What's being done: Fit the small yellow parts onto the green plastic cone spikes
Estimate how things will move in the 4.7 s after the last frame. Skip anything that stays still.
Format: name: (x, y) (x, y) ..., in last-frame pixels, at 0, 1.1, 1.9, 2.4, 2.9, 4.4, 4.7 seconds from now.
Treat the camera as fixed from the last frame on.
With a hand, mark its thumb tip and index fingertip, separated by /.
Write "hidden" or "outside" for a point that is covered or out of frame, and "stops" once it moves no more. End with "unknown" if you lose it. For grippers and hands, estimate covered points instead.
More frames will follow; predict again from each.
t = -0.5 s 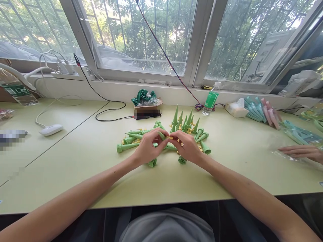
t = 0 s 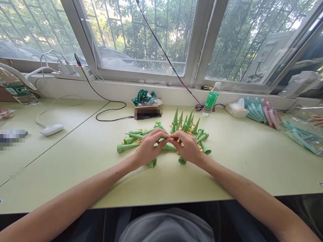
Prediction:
left hand: (168, 140)/(170, 140) (167, 143)/(169, 145) (164, 145)/(169, 147) (164, 146)/(168, 148) (166, 142)/(169, 144) (167, 132)/(168, 138) (168, 133)/(168, 139)
right hand: (170, 140)/(170, 140) (170, 143)/(170, 144) (170, 144)/(170, 145) (169, 144)/(171, 146) (168, 143)/(169, 144) (170, 144)/(169, 148) (170, 143)/(169, 147)

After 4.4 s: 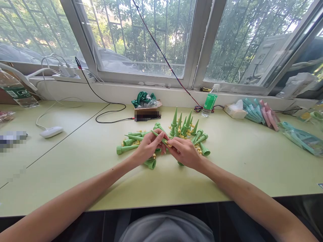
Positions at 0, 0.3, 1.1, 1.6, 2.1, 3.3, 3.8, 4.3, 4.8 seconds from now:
green plastic cone spike: (160, 138) (160, 138) (160, 139) (160, 140) (161, 142) (166, 139) (169, 138) (176, 134) (175, 134)
left hand: (166, 134)/(167, 140) (167, 135)/(167, 141) (169, 140)/(167, 143) (168, 141)/(167, 145) (168, 142)/(167, 146) (169, 141)/(167, 146) (169, 141)/(169, 140) (168, 143)/(169, 142) (166, 152)/(167, 150)
right hand: (169, 146)/(168, 149) (170, 145)/(169, 148) (168, 144)/(170, 147) (168, 145)/(170, 148) (169, 145)/(170, 148) (169, 144)/(168, 137) (169, 144)/(168, 138) (177, 134)/(179, 134) (176, 134)/(177, 135)

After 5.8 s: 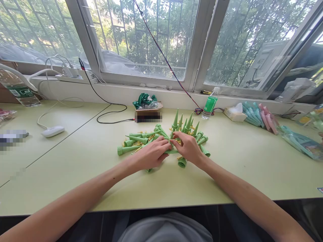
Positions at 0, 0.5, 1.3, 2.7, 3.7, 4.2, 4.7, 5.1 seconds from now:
green plastic cone spike: (171, 152) (170, 144) (163, 135) (164, 139) (162, 133) (164, 137) (167, 145) (167, 145)
left hand: (167, 154)/(170, 154) (168, 146)/(171, 145) (168, 136)/(164, 136) (167, 135)/(169, 136) (169, 137)/(169, 134) (169, 140)/(166, 142) (169, 149)/(164, 151) (169, 149)/(166, 150)
right hand: (172, 140)/(172, 137) (188, 131)/(182, 131) (175, 137)/(180, 146) (166, 150)/(168, 145) (165, 149)/(168, 143) (172, 140)/(175, 146) (178, 143)/(180, 146) (179, 146)/(181, 147)

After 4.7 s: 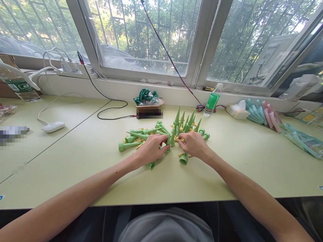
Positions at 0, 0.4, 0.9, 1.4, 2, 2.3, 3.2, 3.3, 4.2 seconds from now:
small yellow plastic valve: hidden hidden hidden (179, 140) (177, 139) (177, 138) (174, 139) (173, 140) (174, 134)
left hand: (170, 146)/(165, 148) (170, 146)/(167, 146) (170, 136)/(169, 136) (163, 130)/(166, 137) (163, 131)/(166, 137) (164, 131)/(166, 138) (173, 145)/(174, 143) (172, 144)/(174, 143) (170, 138)/(168, 135)
right hand: (179, 140)/(181, 143) (180, 142)/(182, 143) (180, 143)/(182, 144) (182, 142)/(182, 144) (178, 139)/(179, 141) (178, 139)/(178, 140) (177, 140)/(176, 141) (177, 140)/(176, 142) (178, 135)/(177, 138)

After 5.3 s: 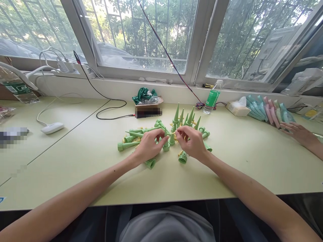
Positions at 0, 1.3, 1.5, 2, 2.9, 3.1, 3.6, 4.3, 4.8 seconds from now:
green plastic cone spike: (166, 144) (164, 139) (164, 138) (163, 137) (164, 136) (164, 136) (165, 136) stops
left hand: (168, 137)/(163, 141) (167, 131)/(162, 135) (167, 130)/(163, 134) (166, 130)/(161, 133) (166, 134)/(163, 135) (166, 134)/(164, 135) (166, 135)/(164, 136) (167, 135)/(164, 137) (168, 139)/(166, 141)
right hand: (178, 133)/(177, 136) (173, 138)/(172, 140) stops

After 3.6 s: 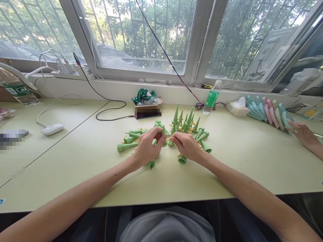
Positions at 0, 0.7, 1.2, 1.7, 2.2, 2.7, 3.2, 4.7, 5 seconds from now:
right hand: (172, 138)/(173, 143) (171, 140)/(171, 143) (171, 139)/(172, 142) (170, 142)/(168, 136) (171, 142)/(169, 139) (170, 141)/(174, 146) (170, 140)/(173, 145) (172, 140)/(175, 146) (172, 139)/(173, 144)

